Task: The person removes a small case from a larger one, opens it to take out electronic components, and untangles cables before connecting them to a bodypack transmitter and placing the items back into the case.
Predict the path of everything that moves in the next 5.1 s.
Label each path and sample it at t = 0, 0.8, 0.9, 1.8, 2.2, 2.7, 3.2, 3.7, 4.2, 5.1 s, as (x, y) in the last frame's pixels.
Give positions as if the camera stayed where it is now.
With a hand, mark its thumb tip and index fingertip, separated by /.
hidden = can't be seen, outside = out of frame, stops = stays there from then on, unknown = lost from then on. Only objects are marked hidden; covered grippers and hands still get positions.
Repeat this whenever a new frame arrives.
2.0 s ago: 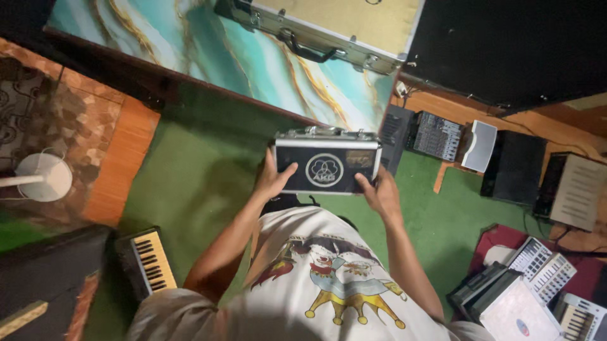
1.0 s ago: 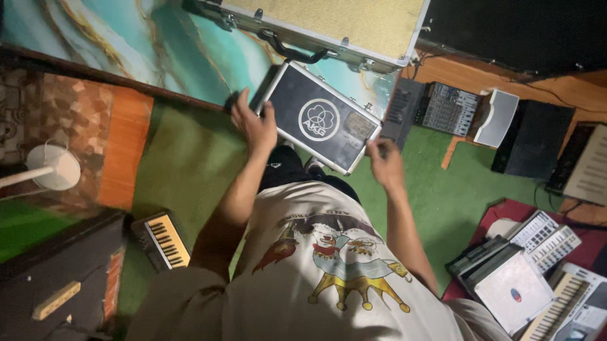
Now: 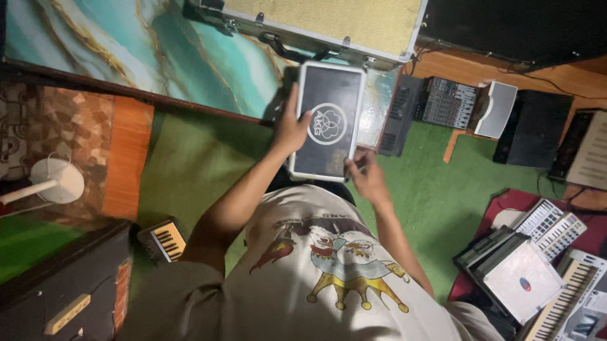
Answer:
small black and silver AKG case: (325, 121) (341, 99) (340, 101) (341, 99) (342, 100) (342, 97) (340, 93) (342, 93) (341, 93) (338, 98)
left hand: (311, 113)/(295, 84) (361, 115)/(376, 86) (353, 119)/(368, 93) (300, 132)/(288, 123) (302, 137)/(299, 140) (299, 136)/(297, 138) (297, 115)/(296, 117) (299, 120)/(298, 120) (299, 118)/(298, 118) (298, 133)/(294, 130)
right hand: (349, 161)/(356, 161) (314, 137)/(309, 143) (313, 140)/(310, 145) (358, 144)/(361, 147) (360, 145)/(362, 151) (367, 145)/(363, 153) (371, 133)/(370, 146) (367, 141)/(372, 142) (371, 141)/(386, 130) (364, 148)/(363, 146)

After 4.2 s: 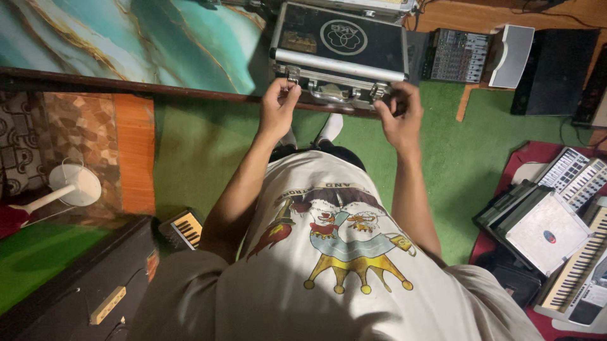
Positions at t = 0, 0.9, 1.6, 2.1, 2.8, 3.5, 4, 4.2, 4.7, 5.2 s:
small black and silver AKG case: (340, 53) (338, 61) (339, 61) (337, 61) (332, 67) stops
small battery: hidden hidden hidden hidden hidden (341, 99) (269, 71) (247, 69) (231, 71) (243, 71)
left hand: (299, 88)/(297, 88) (299, 105)/(295, 103) (287, 95)/(257, 82) (292, 89)/(264, 57) (280, 20)/outside (325, 120)/(319, 94) (265, 80)/(259, 76) (247, 79)/(240, 78) (229, 87)/(221, 80) (259, 129)/(257, 128)
right hand: (377, 103)/(393, 88) (371, 112)/(370, 111) (369, 104)/(395, 99) (383, 95)/(398, 77) (422, 34)/(429, 15) (341, 101)/(338, 91) (304, 92)/(302, 78) (261, 81)/(258, 72) (235, 86)/(227, 76) (265, 132)/(265, 130)

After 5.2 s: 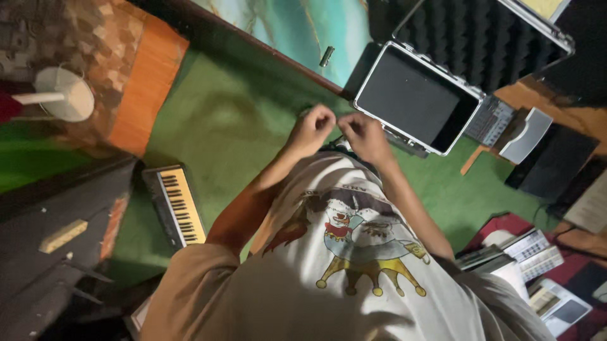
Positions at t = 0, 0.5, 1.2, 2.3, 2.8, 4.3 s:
left hand: (335, 120)/(331, 118) (379, 154)/(382, 149) (379, 312)/(386, 309) outside outside outside
right hand: (342, 125)/(340, 123) (386, 156)/(384, 155) (378, 312)/(382, 312) outside outside outside

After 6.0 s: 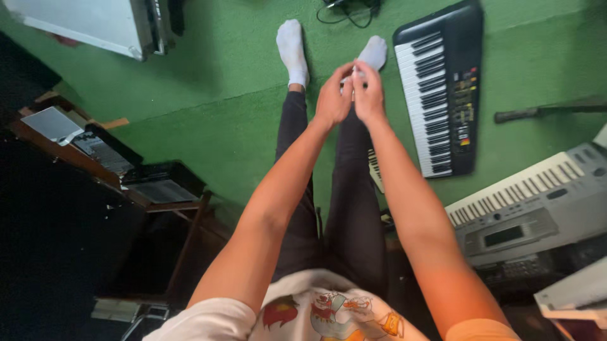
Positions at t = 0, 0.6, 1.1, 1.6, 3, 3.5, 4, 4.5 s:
black Shure wireless receiver: hidden hidden (351, 18) (377, 68) outside outside outside outside

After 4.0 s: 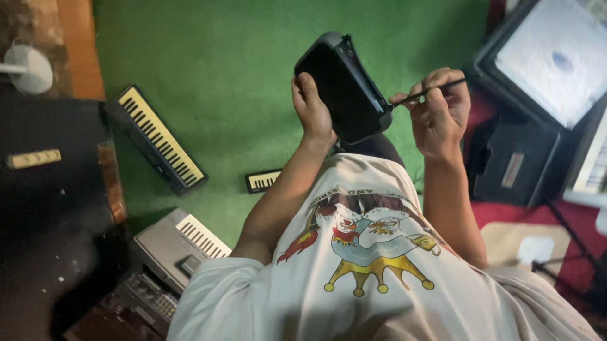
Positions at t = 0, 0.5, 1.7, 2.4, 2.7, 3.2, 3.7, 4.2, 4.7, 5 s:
black Shure wireless receiver: (342, 89) outside outside outside outside outside outside outside outside outside
left hand: (302, 76)/(313, 64) outside outside outside outside outside outside outside outside outside
right hand: (435, 91)/(435, 86) outside outside outside outside outside outside outside outside outside

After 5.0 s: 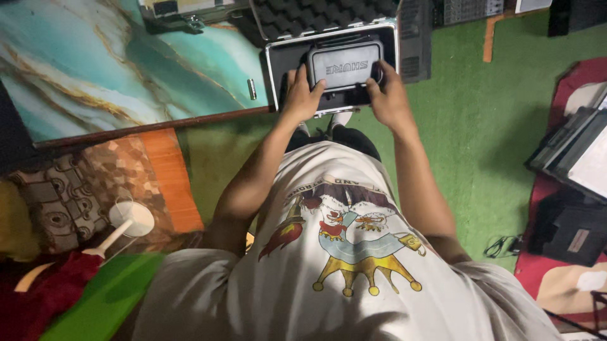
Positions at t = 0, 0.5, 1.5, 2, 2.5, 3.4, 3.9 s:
left hand: (324, 82)/(304, 61) (324, 82)/(311, 57) (329, 90)/(310, 47) (335, 122)/(337, 99) (392, 192)/(413, 183) (448, 313)/(461, 311) (524, 329)/(533, 330)
right hand: (368, 80)/(380, 60) (365, 88)/(378, 61) (347, 93)/(367, 62) (340, 123)/(342, 105) (396, 197)/(414, 189) (447, 315)/(460, 315) (521, 331)/(528, 330)

